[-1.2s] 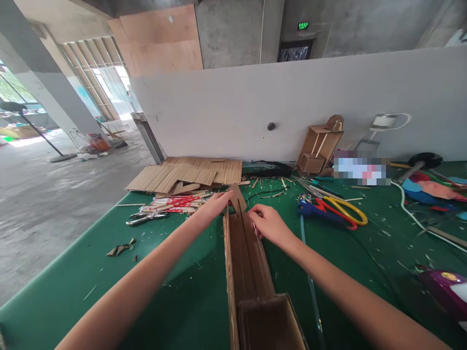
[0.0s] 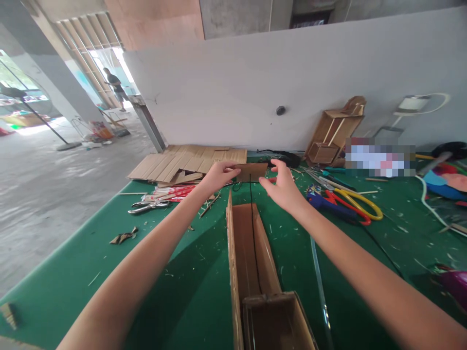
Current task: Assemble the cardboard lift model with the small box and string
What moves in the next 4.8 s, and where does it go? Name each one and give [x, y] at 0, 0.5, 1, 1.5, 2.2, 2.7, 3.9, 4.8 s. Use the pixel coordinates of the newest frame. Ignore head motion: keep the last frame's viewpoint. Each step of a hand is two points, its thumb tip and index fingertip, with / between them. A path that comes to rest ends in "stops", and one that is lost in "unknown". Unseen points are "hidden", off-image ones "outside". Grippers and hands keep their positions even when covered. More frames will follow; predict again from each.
small cardboard box: [276, 324] [274, 315] [274, 308] [274, 309] [274, 309] [274, 309] [274, 312] [274, 316]
square cardboard panel with hole: [251, 172] [243, 183] [244, 190] [245, 191] stops
black string: [253, 235] [253, 243] [253, 246] [253, 248] [253, 248] [254, 247] [254, 248] [255, 251]
left hand: [241, 171]/[243, 169] [236, 182]/[235, 181] [235, 190]/[231, 189] [232, 193]/[241, 188] [231, 193]/[248, 184] [242, 186]/[247, 187] [246, 186]/[250, 190] [235, 196]/[254, 186]
right hand: [260, 179]/[268, 165] [253, 208]/[256, 216] [250, 202]/[251, 214] [250, 202]/[255, 215] stops

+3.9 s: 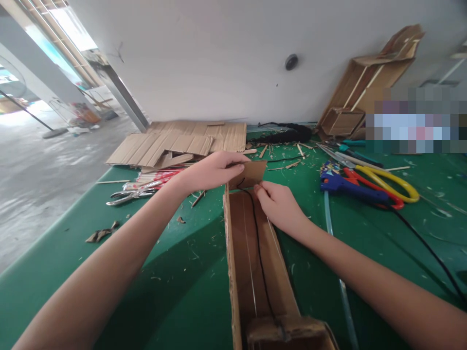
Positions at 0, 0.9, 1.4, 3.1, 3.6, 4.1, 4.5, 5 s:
tall cardboard lift frame: [259, 276] [257, 279] [259, 277] [255, 251] stops
small cardboard box: [288, 334] [288, 340] [291, 340] [274, 311] [277, 313] [274, 314] [274, 314] [275, 310]
square cardboard panel with hole: [248, 174] [249, 176] [253, 175] [256, 161] [258, 161] [256, 164] [255, 160] [255, 149]
black string: [259, 247] [259, 250] [259, 248] [258, 220] stops
left hand: [246, 167]/[252, 172] [232, 181]/[257, 166] [236, 172]/[257, 172] [245, 161]/[257, 155] [245, 158]/[254, 152] [247, 150]/[252, 156] [248, 144]/[247, 155] [244, 135]/[247, 143]
right hand: [256, 186]/[264, 201] [254, 189]/[263, 204] [255, 188]/[262, 202] [263, 175]/[263, 185] [263, 176]/[263, 186] [263, 177]/[263, 189] [264, 182]/[268, 193] [268, 173]/[269, 175]

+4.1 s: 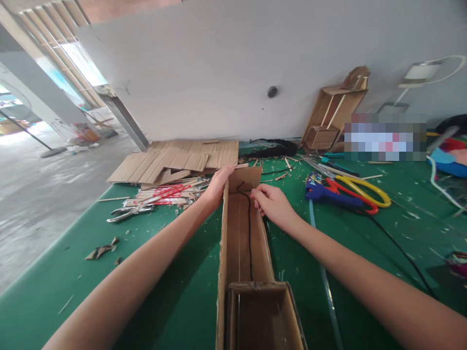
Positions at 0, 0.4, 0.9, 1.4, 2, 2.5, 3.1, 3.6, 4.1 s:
tall cardboard lift frame: [246, 261] [246, 260] [246, 260] [246, 260] [246, 260] [257, 201] [202, 226] stops
small cardboard box: [263, 316] [263, 315] [263, 312] [263, 312] [263, 312] [264, 276] [235, 271] stops
square cardboard panel with hole: [244, 179] [243, 175] [243, 166] [246, 167] [258, 170] [316, 31] hidden hidden hidden
black string: [250, 231] [249, 229] [249, 228] [249, 227] [250, 226] [269, 156] [269, 115] hidden hidden
left hand: [236, 167]/[242, 172] [237, 163]/[237, 171] [232, 156]/[237, 161] [237, 158]/[242, 160] [237, 192]/[233, 186] [224, 102]/[235, 77] unknown
right hand: [252, 190]/[253, 200] [253, 195]/[257, 204] [256, 186]/[257, 188] [255, 176]/[258, 161] [264, 174]/[266, 172] [324, 49]/[332, 35] unknown

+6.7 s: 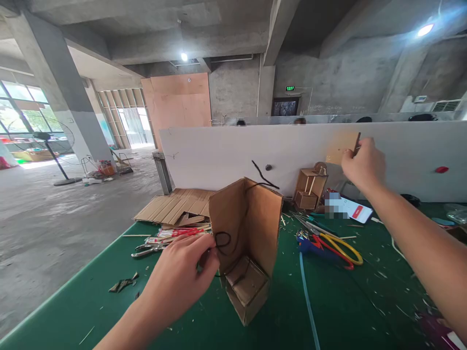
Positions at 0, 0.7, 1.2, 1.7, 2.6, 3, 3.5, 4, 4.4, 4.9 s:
tall cardboard lift frame: [245, 245] [245, 245] [245, 245] [254, 243] [251, 224] [250, 222] [245, 217] [252, 216] stops
small cardboard box: [247, 288] [247, 288] [247, 288] [249, 285] [252, 256] [249, 258] [248, 254] [252, 254] stops
square cardboard panel with hole: hidden [321, 145] [328, 167] [302, 182] [287, 189] [329, 203] [277, 272] [297, 271] [254, 279] [248, 276]
black string: [235, 238] [240, 240] [212, 295] stops
left hand: [210, 251]/[209, 263] [206, 316]/[207, 326] [203, 265]/[211, 245] [242, 207]/[237, 173] [247, 198]/[246, 170] [243, 201]/[234, 173] [238, 203]/[233, 181] [262, 277]/[248, 231] [261, 288]/[258, 285] [243, 282]/[252, 257]

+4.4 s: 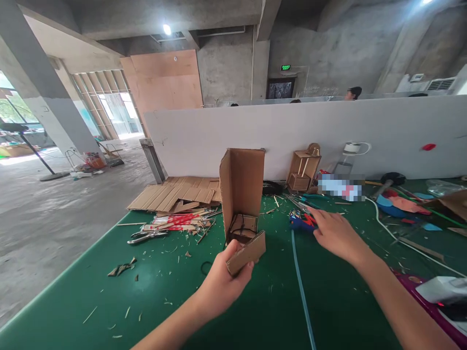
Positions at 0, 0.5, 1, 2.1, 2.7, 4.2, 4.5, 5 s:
square cardboard panel with hole: [247, 254] [241, 253] [237, 245] [246, 234] [242, 237] [244, 240] [242, 239] [242, 237]
blue hot glue gun: [303, 224] [303, 224] hidden [284, 256] [283, 251] [281, 260] [284, 254] [278, 258]
left hand: [253, 261]/[250, 259] [236, 258]/[245, 235] [231, 254]/[238, 229] [237, 243]/[242, 220] [226, 241]/[237, 222] [238, 246]/[247, 229] [239, 244]/[246, 228] [239, 242]/[246, 227]
right hand: [315, 225]/[305, 209] [298, 226]/[298, 220] unknown

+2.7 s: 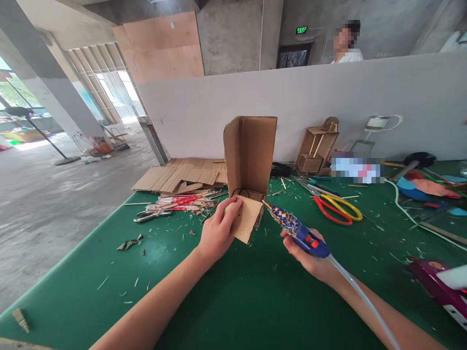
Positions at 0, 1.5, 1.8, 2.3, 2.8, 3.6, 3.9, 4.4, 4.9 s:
blue hot glue gun: [299, 232] [296, 245] [301, 238] [293, 242] [297, 238] [300, 237] [295, 243] [296, 243] [290, 254]
left hand: [229, 222]/[240, 202] [241, 227]/[251, 209] [242, 225]/[250, 209] stops
right hand: [282, 241]/[283, 243] [277, 253]/[289, 260] [279, 248]/[290, 253] [275, 250]/[291, 260] [280, 246]/[289, 251] [283, 245]/[292, 251] [280, 249]/[291, 259] [280, 248]/[293, 258] [275, 260]/[291, 266]

